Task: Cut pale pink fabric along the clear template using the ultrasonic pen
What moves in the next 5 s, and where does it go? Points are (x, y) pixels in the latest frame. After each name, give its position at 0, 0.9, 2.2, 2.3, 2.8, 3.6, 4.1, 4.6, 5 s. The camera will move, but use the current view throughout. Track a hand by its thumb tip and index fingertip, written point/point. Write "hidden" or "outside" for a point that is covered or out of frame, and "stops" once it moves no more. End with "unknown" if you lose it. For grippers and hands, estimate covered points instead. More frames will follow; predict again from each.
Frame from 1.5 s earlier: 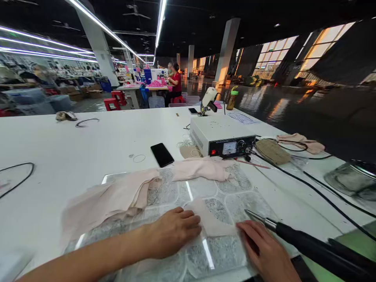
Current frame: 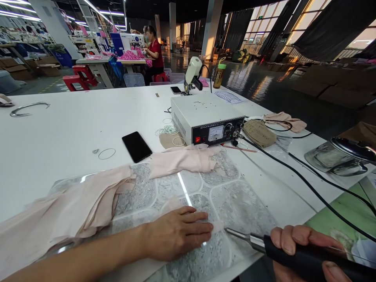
black ultrasonic pen with metal tip: (311, 261) (302, 255) (280, 248) (278, 247) (287, 266) (298, 270) (313, 262) (306, 252) (288, 239)
sheer pale pink fabric piece: (164, 239) (164, 239) (164, 239) (164, 239) (159, 247) (154, 259) (159, 250) (159, 239) (159, 239)
left hand: (203, 244)/(211, 239) (202, 244)/(210, 238) (201, 245)/(207, 238) (201, 245)/(207, 238) (201, 244)/(207, 239) (199, 241)/(208, 233) (195, 230)/(202, 232) (196, 234)/(202, 240) (197, 235)/(200, 240)
right hand: (329, 262)/(318, 250) (309, 250)/(306, 247) (279, 237)/(279, 237) (277, 235)/(278, 236) (295, 257)/(288, 246) (294, 249)/(295, 245) (285, 225)/(288, 219) (285, 223)/(286, 217) (283, 218)/(282, 211)

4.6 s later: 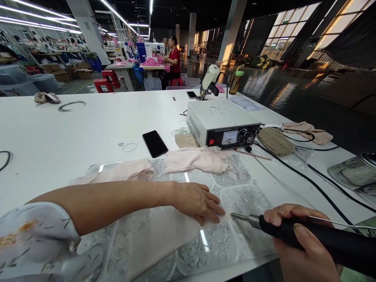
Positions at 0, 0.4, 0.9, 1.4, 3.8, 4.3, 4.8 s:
black ultrasonic pen with metal tip: (310, 237) (302, 231) (289, 239) (283, 237) (256, 242) (288, 240) (299, 238)
sheer pale pink fabric piece: (172, 225) (171, 225) (171, 225) (171, 225) (171, 225) (167, 242) (171, 227)
left hand: (206, 225)/(211, 231) (207, 226)/(209, 231) (206, 226)/(208, 228) (202, 227)/(206, 229) (205, 229)/(206, 230) (197, 231)/(198, 225) (199, 255)/(208, 232)
right hand: (295, 221)/(296, 216) (293, 216)/(293, 211) (288, 232)/(288, 227) (282, 229)/(281, 226) (246, 232)/(249, 230) (276, 228)/(279, 221) unknown

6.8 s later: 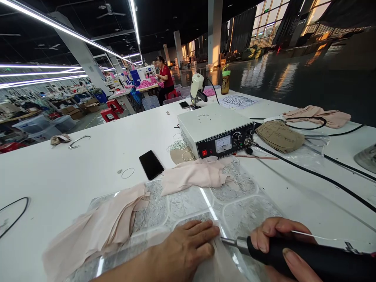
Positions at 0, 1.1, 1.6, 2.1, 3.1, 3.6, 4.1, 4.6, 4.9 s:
black ultrasonic pen with metal tip: (300, 258) (287, 245) (282, 243) (277, 240) (320, 268) outside outside (298, 257) (293, 251)
sheer pale pink fabric piece: (179, 255) (179, 254) (179, 254) (179, 254) (190, 263) (193, 259) (188, 254) (179, 259) (179, 259)
left hand: (208, 268)/(209, 255) (209, 272)/(211, 256) (210, 271)/(212, 256) (208, 270)/(213, 256) (203, 237)/(221, 237) (208, 244)/(222, 240) (213, 248)/(225, 245) (214, 252)/(223, 246) (215, 254)/(223, 247)
right hand: (286, 241)/(282, 233) (279, 232)/(281, 225) (270, 229)/(273, 226) (266, 225)/(271, 224) unknown

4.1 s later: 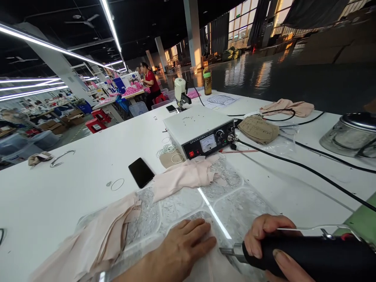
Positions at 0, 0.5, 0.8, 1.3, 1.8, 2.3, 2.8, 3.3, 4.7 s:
black ultrasonic pen with metal tip: (298, 259) (270, 240) (266, 235) (272, 247) (268, 245) (271, 244) (278, 253) (275, 253) outside
sheer pale pink fabric piece: (182, 259) (173, 265) (173, 265) (173, 265) (173, 265) (173, 265) (173, 265) (173, 265) (183, 264)
left hand: (204, 247)/(216, 242) (206, 251)/(215, 243) (207, 253)/(215, 244) (206, 252)/(215, 246) (206, 255)/(216, 247) (205, 254)/(215, 245) (205, 255)/(217, 248) (206, 256)/(219, 248) outside/(229, 267)
right hand: (273, 239)/(269, 236) (258, 225)/(260, 218) (249, 221)/(252, 216) (270, 232)/(268, 228) (263, 232)/(262, 227) (256, 228)/(258, 225) (272, 239)/(271, 234) (269, 242)/(267, 234) (305, 262)/(296, 254)

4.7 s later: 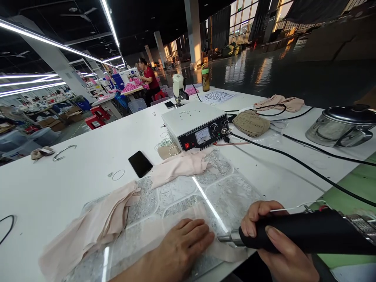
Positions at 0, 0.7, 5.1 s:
black ultrasonic pen with metal tip: (295, 233) (277, 238) hidden
left hand: (202, 250)/(215, 236) (205, 250)/(213, 240) (210, 255)/(218, 249)

